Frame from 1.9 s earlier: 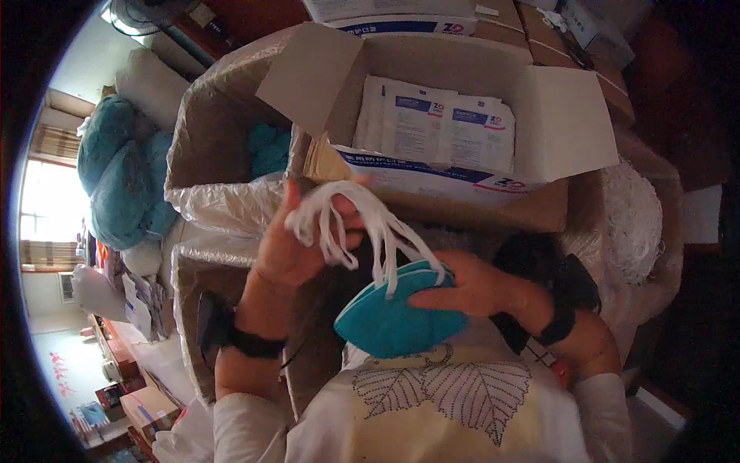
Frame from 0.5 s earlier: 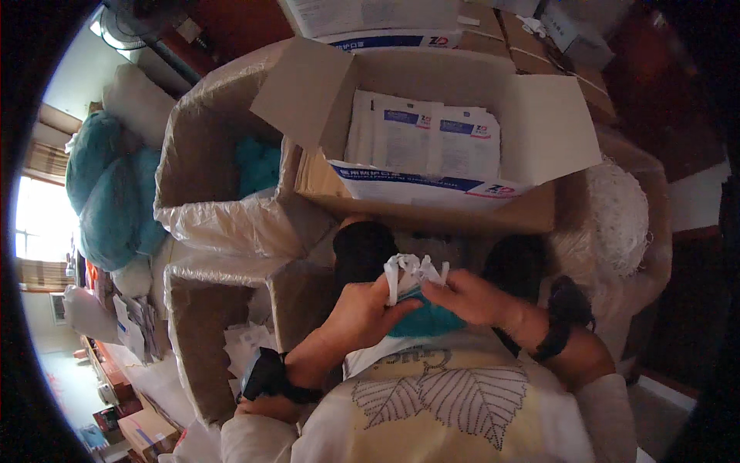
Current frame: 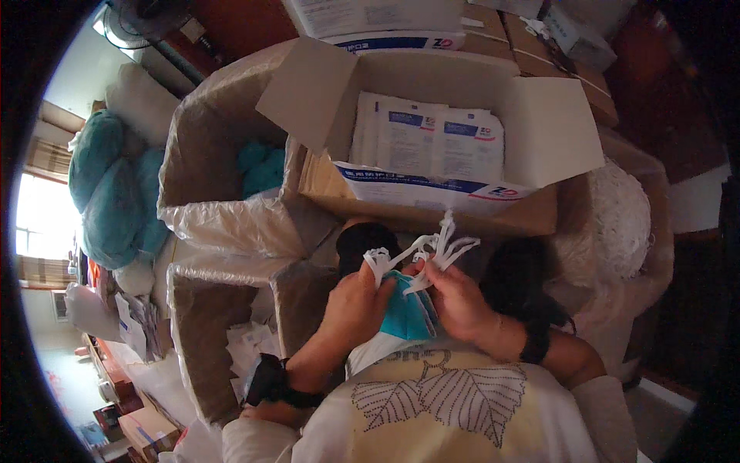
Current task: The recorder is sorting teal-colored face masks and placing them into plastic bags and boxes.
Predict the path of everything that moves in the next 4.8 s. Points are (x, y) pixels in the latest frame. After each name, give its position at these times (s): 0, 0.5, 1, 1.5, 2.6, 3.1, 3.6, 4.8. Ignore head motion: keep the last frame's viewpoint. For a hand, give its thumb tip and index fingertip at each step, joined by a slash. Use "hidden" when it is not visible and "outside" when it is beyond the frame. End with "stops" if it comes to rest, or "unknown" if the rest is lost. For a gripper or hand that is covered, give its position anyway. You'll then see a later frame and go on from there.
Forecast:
stack of teal face masks: (405, 310) (406, 323) (422, 344) (401, 327) (412, 339) (426, 328) (456, 352) (183, 182)
bunch of white elastic straps: (434, 249) (439, 260) (463, 335) (516, 306) (422, 314) (433, 269) (484, 317) hidden
left hand: (388, 283)/(380, 270) (387, 283)/(380, 283) (421, 319)/(416, 318) (391, 292)/(399, 293) (419, 292)/(413, 282) (408, 290)/(409, 284) (442, 318)/(440, 317) (192, 174)/(192, 178)
right hand: (431, 261)/(413, 264) (427, 291)/(432, 274) (470, 355)/(482, 349) (532, 319)/(536, 315) (425, 312)/(420, 300) (436, 280)/(427, 267) (483, 324)/(467, 328) (617, 214)/(609, 207)

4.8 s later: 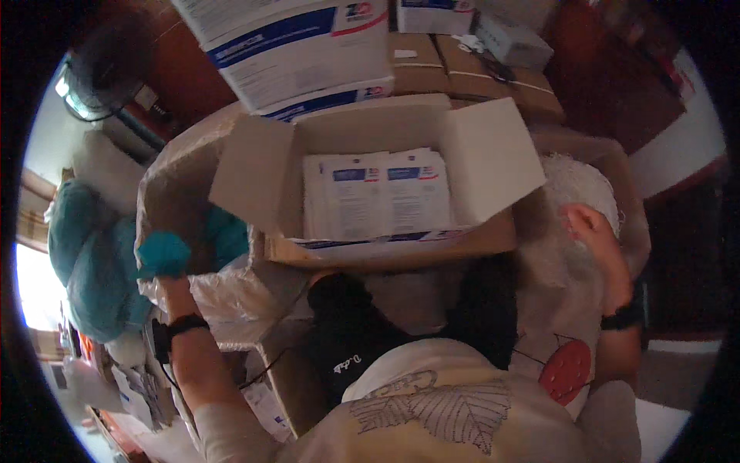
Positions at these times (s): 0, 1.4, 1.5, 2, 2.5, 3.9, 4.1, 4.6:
stack of white mask packets: (416, 192) (439, 207) (433, 206) (440, 162) (439, 150) (253, 185) (258, 205) (261, 221)
left hand: (169, 247)/(169, 250) (320, 285)/(328, 283) (290, 281)/(291, 276) (271, 282)/(262, 280) (270, 314)/(266, 313) (219, 214)/(248, 182) (224, 234)/(247, 207) (231, 251)/(251, 224)
right hand: (574, 217)/(566, 212) (439, 177)/(437, 162) (442, 167)/(440, 152) (474, 118)/(472, 106) (480, 122)/(470, 107) (398, 162)/(405, 164) (401, 192)/(417, 190) (397, 208)/(407, 198)

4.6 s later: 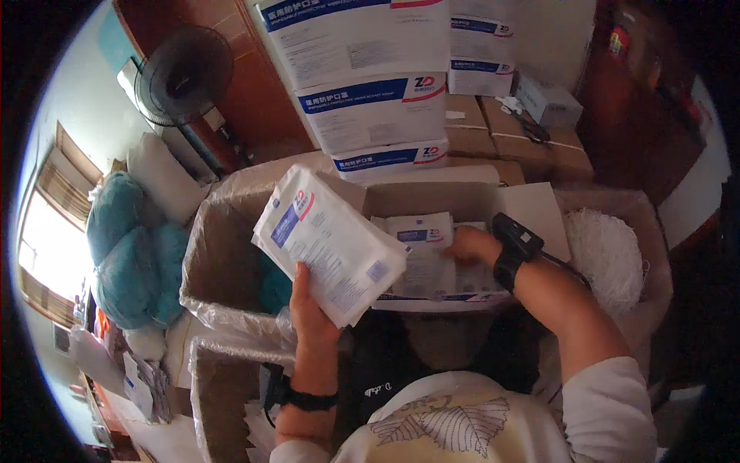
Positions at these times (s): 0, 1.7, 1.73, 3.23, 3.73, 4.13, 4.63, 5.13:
stack of white mask packets: (331, 245) (431, 362) (427, 368) (411, 398) (405, 395) (416, 400) (405, 385) (389, 377)
left hand: (303, 264)/(321, 246) (354, 361)/(331, 313) (376, 365)/(359, 315) (416, 367)/(418, 379) (412, 362)/(408, 364) (420, 370)/(420, 375) (405, 353)/(400, 358) (392, 344)/(383, 350)
right hand: (441, 253)/(450, 246) (450, 346)/(448, 329) (447, 350)/(445, 333) (422, 377)/(434, 366) (423, 370)/(438, 367) (430, 387)/(438, 382) (435, 357)/(436, 342) (409, 360)/(420, 351)

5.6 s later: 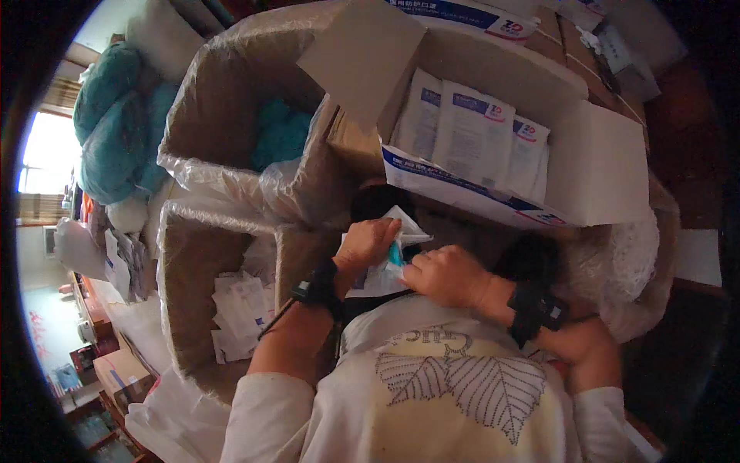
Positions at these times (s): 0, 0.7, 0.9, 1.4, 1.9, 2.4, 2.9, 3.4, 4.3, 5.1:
stack of white mask packets: (384, 264) (392, 268) (389, 275) (388, 284) (417, 272) (407, 287) (405, 283) (396, 278) (394, 277) (390, 272)
stack of teal face masks: (395, 255) (405, 271) (414, 284) (380, 259) (425, 273) (419, 286) (504, 294) (467, 310) (475, 308) (616, 272)
left hand: (399, 226)/(389, 236) (395, 222)/(387, 233) (414, 232)/(400, 238) (367, 225)/(371, 244) (404, 224)/(395, 231) (397, 243)/(392, 249) (380, 237)/(376, 244) (376, 244)/(374, 247) (360, 239)/(358, 244) (366, 253)/(366, 241)
right hand: (409, 283)/(422, 277) (461, 300)/(473, 293) (448, 262)/(453, 242) (442, 306)/(442, 299) (465, 277)/(474, 254) (425, 292)/(430, 272) (496, 220)/(487, 218) (429, 265)/(431, 255) (448, 251)/(445, 237) (622, 186)/(600, 187)

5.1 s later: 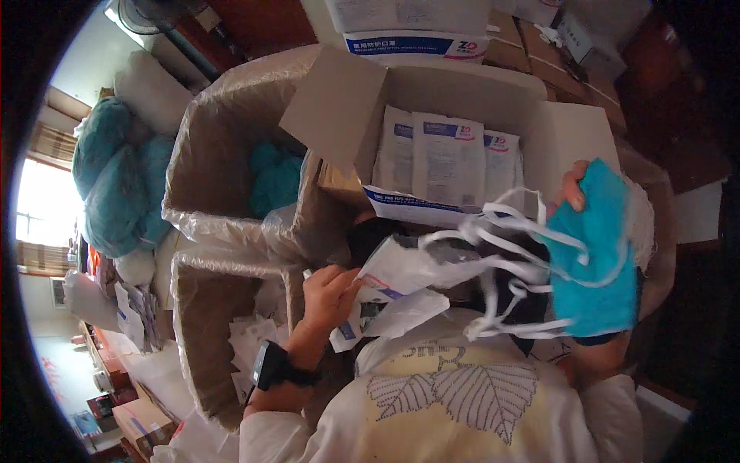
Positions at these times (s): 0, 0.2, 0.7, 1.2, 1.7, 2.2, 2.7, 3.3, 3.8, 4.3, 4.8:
stack of white mask packets: (387, 295) (401, 307) (403, 307) (399, 318) (402, 331) (418, 320) (234, 361) hidden hidden hidden hidden
stack of teal face masks: (592, 255) (529, 288) (483, 333) (472, 337) (481, 353) (492, 373) (553, 235) (507, 263) (471, 284) (397, 248) (448, 263)
left hand: (363, 282)/(362, 271) (370, 299)/(378, 288) (381, 308)/(398, 298) (384, 312)/(401, 303) (358, 314)/(365, 300) (354, 318)/(358, 303) (221, 368)/(210, 368) (416, 219)/(428, 192) (412, 262)/(426, 229) (320, 256)/(335, 199) (389, 269)/(377, 201)
right hand: (582, 175)/(561, 181) (499, 220)/(487, 218) (431, 296)/(424, 285) (410, 299)/(412, 292) (405, 294)/(403, 293) (421, 269)/(410, 280) (573, 148)/(554, 179) (546, 226)/(526, 220) (472, 241)/(471, 234) (485, 279)/(481, 269) (521, 146)/(493, 161)

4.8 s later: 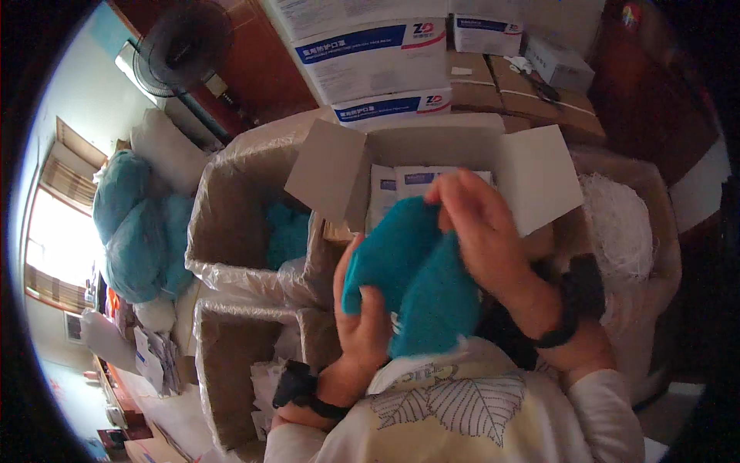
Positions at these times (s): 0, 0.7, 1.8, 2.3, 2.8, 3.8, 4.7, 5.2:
stack of teal face masks: (410, 278) (402, 277) (382, 217) (352, 180) (400, 171) (472, 75) (318, 301) (359, 280)
left hand: (365, 284)/(360, 239) (397, 308)/(345, 256) (317, 210)/(323, 192) (268, 187)/(272, 153) (323, 182)/(312, 147) (451, 255)/(479, 239) (325, 261)/(346, 282) (367, 277)/(393, 259)
right hand: (451, 181)/(437, 197) (388, 190)/(413, 208) (420, 214)/(417, 183) (444, 180)/(411, 151) (437, 173)/(412, 140) (514, 74)/(492, 57) (388, 296)/(373, 305) (390, 315)/(395, 296)

